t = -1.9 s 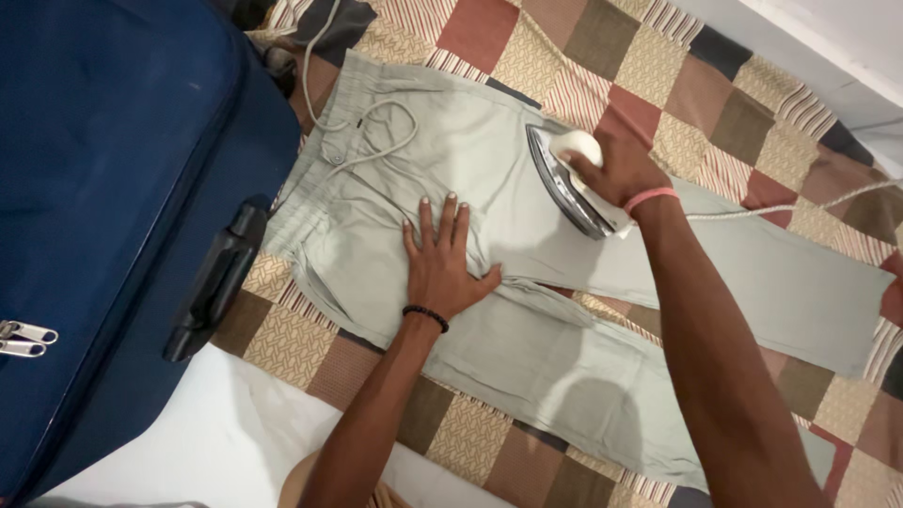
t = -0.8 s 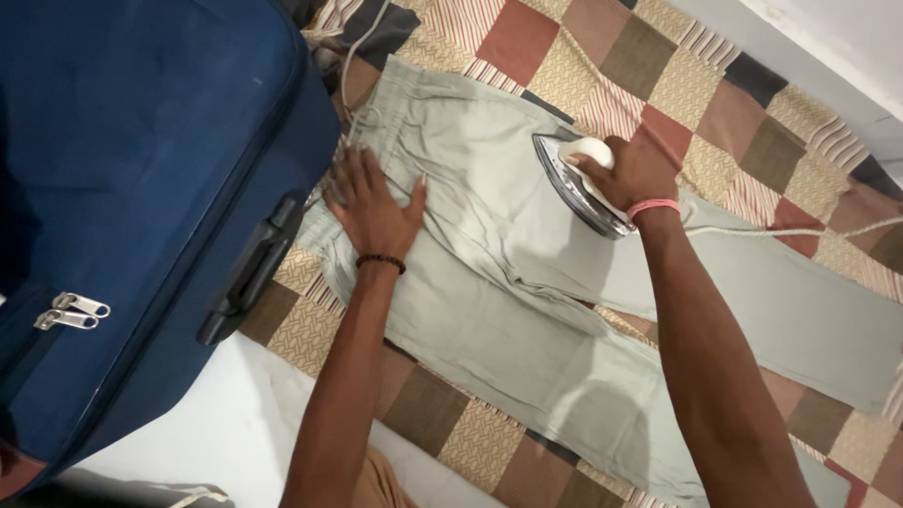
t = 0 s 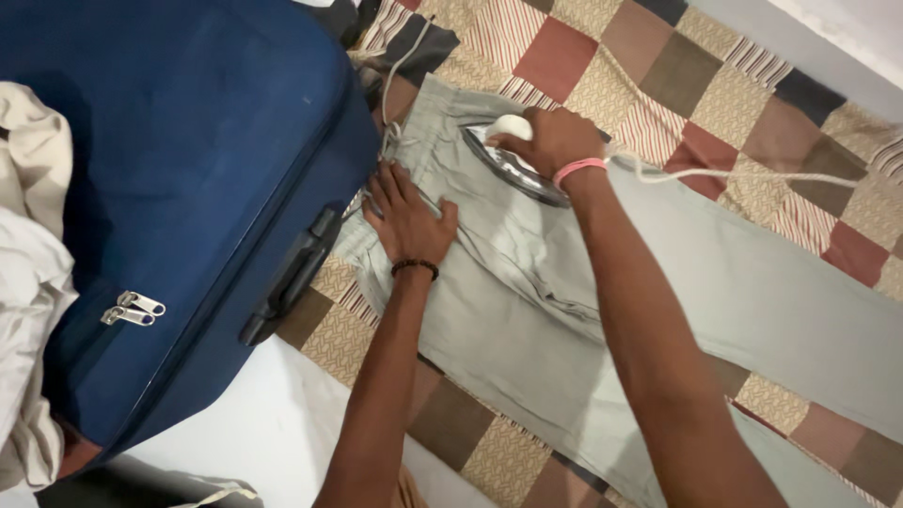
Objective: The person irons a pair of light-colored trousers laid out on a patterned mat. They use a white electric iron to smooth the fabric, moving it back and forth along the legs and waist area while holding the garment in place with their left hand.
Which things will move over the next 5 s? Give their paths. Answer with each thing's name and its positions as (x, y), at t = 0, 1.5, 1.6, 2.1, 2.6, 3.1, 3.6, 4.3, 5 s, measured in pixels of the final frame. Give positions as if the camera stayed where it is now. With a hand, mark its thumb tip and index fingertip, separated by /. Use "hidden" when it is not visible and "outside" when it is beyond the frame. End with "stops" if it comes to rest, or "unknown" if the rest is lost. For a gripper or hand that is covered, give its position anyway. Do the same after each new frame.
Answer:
white electric iron: (516, 157) (498, 211) (490, 204) (537, 236) (558, 251) (504, 226) (469, 189) (472, 182) (500, 161)
left hand: (444, 202)/(394, 165) (428, 206)/(399, 165) (425, 206)/(395, 166) (445, 203)/(414, 162) (457, 224)/(416, 159) (448, 223)/(404, 161) stops
right hand: (487, 144)/(521, 128) (476, 202)/(507, 196) (465, 194)/(496, 189) (520, 230)/(548, 218) (541, 247)/(572, 242) (487, 219)/(515, 209) (452, 178)/(486, 162) (461, 173)/(485, 154) (491, 146)/(516, 130)

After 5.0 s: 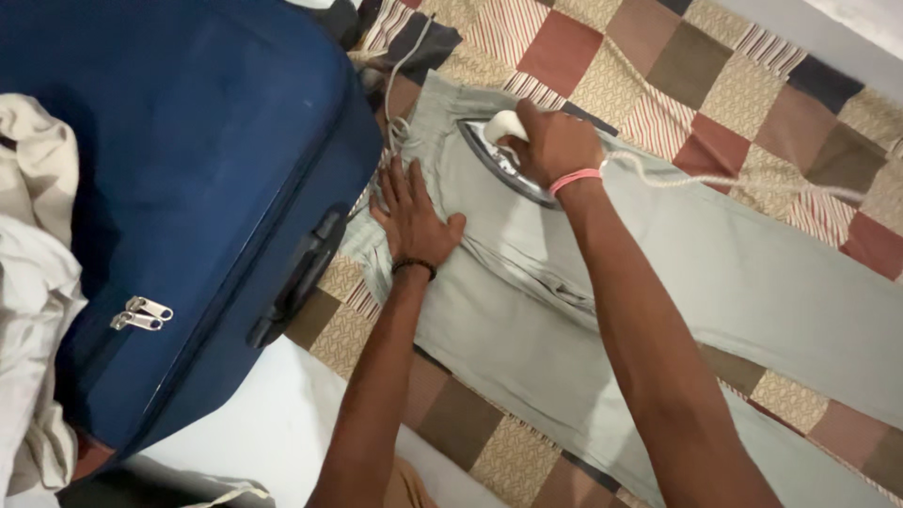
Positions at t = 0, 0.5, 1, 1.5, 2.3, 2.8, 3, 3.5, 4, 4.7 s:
white electric iron: (511, 155) (567, 157) (535, 148) (668, 211) (564, 207) (494, 206) (481, 195) (500, 211) (494, 212) (488, 201)
left hand: (455, 218)/(410, 161) (457, 217)/(412, 161) (458, 217)/(415, 159) (456, 214)/(415, 158) (452, 215)/(414, 158) (425, 200)/(408, 163) (422, 200)/(407, 163) (425, 200)/(406, 165) (422, 195)/(404, 167) (416, 198)/(402, 166)
right hand: (502, 140)/(526, 124) (566, 143)/(587, 126) (526, 136)/(548, 119) (670, 204)/(688, 186) (547, 201)/(576, 187) (480, 208)/(500, 192) (467, 190)/(490, 178) (485, 205)/(511, 198) (478, 211)/(508, 198) (477, 193)/(503, 189)

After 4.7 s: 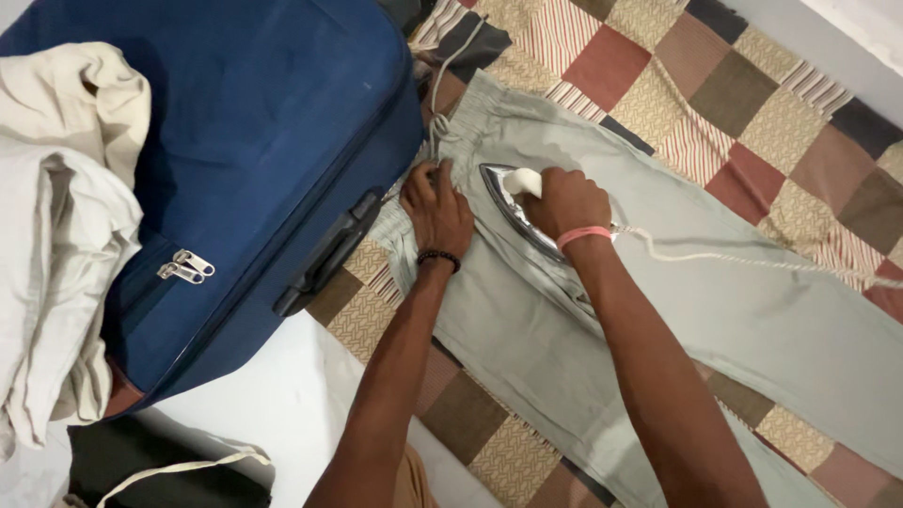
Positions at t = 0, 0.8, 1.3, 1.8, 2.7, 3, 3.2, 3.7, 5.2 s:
white electric iron: (529, 205) (561, 187) (566, 167) (542, 151) (537, 211) (613, 266) (666, 295) (683, 308) (771, 372)
left hand: (457, 193)/(449, 160) (458, 194)/(462, 161) (461, 189)/(449, 160) (454, 188)/(435, 156) (457, 187)/(447, 160) (464, 186)/(456, 159) (475, 189)/(459, 161) (476, 194)/(462, 165) (477, 198)/(466, 171)
right hand: (519, 196)/(546, 195) (554, 176)/(580, 169) (559, 156)/(583, 146) (531, 145)/(555, 131) (526, 207)/(550, 201) (602, 268)/(618, 259) (657, 296)/(668, 287) (665, 313)/(680, 303) (750, 376)/(772, 367)

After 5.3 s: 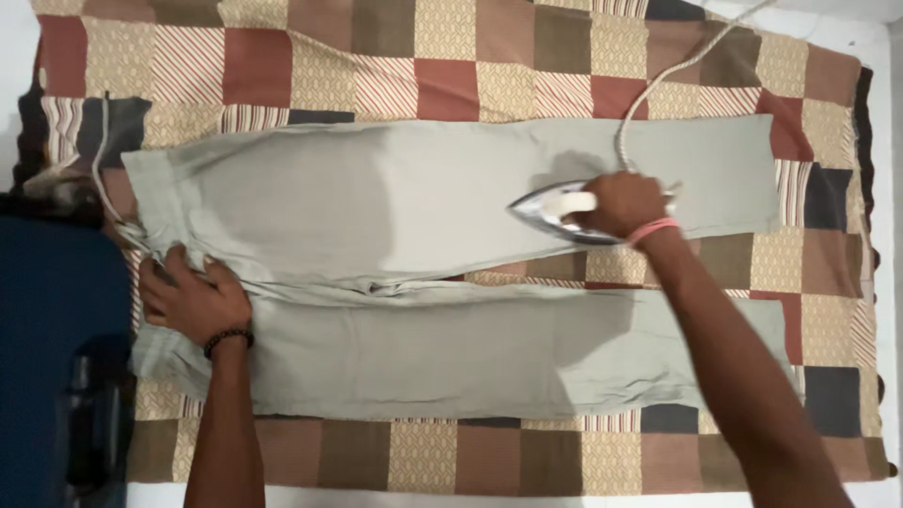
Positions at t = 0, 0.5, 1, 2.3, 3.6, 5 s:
white electric iron: (578, 212) (575, 199) (401, 194) (381, 160) (520, 164) (586, 195)
right hand: (567, 222)/(585, 203) (585, 195)/(586, 171) (397, 191)/(404, 171) (371, 138)/(389, 126) (520, 138)/(544, 127) (577, 190)/(598, 179)

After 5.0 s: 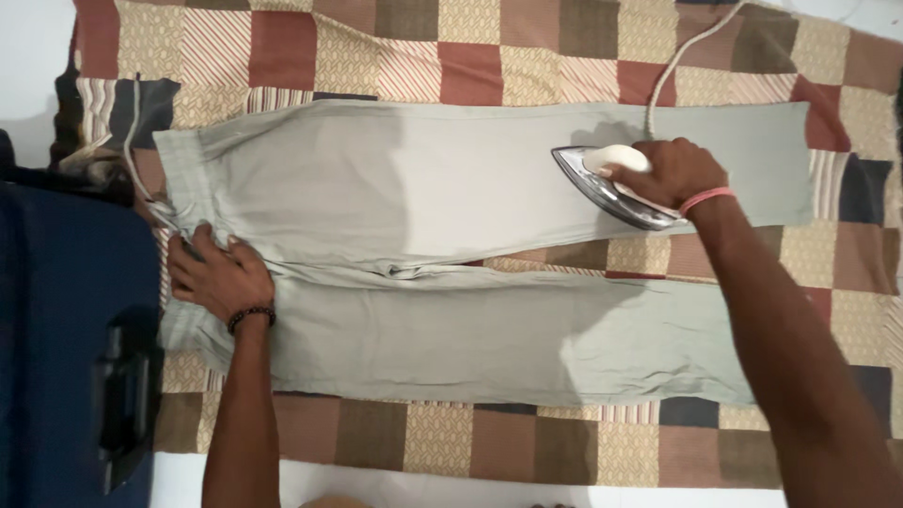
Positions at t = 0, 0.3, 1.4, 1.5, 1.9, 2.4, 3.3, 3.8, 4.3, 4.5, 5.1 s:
white electric iron: (618, 182) (564, 194) (616, 200) (608, 202) (568, 205) (562, 208) (522, 216) (480, 222) (428, 232) (410, 233) (367, 233)
left hand: (237, 242)/(205, 227) (234, 245)/(202, 228) (232, 244)/(201, 225) (232, 244)/(200, 227) (232, 241)/(198, 224) (235, 242)/(202, 223) (230, 242)/(197, 223) (225, 243)/(192, 225) (223, 248)/(190, 226) (219, 245)/(187, 226) (215, 248)/(185, 227)
right hand: (608, 176)/(630, 165) (553, 195)/(575, 187) (602, 208)/(629, 187) (592, 211)/(620, 190) (550, 220)/(580, 196) (544, 220)/(576, 198) (501, 226)/(533, 205) (456, 232)/(489, 213) (395, 243)/(446, 227) (372, 246)/(426, 230) (320, 241)/(380, 230)

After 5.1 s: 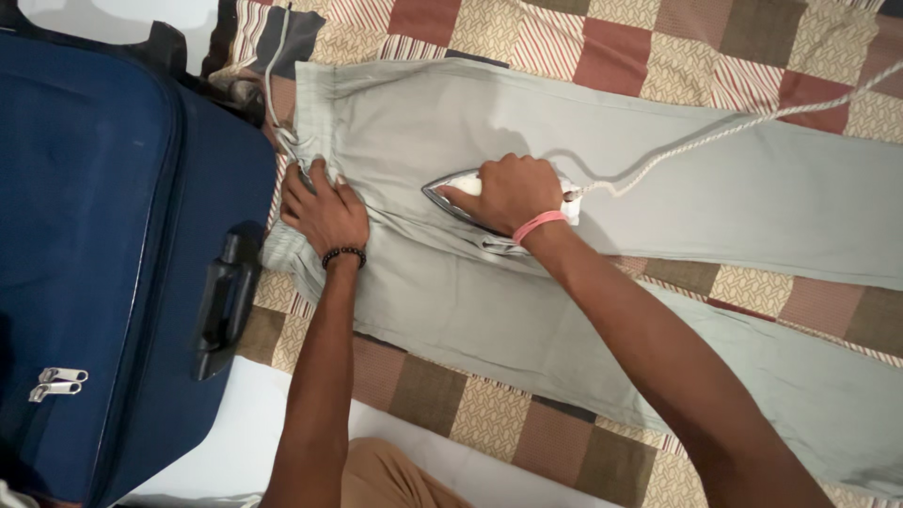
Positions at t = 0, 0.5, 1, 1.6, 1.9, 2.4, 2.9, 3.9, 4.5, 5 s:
white electric iron: (485, 196) (466, 188) (449, 185) (426, 177) (413, 170) (397, 164) (411, 164) (519, 191) (590, 184) (634, 168)
right hand: (441, 194)/(497, 196) (415, 184)/(469, 183) (397, 179)/(452, 179) (371, 171)/(425, 170) (354, 166)/(408, 163) (335, 155)/(388, 155) (351, 161)/(404, 162) (475, 191)/(532, 191) (561, 154)/(607, 175) (639, 103)/(662, 124)

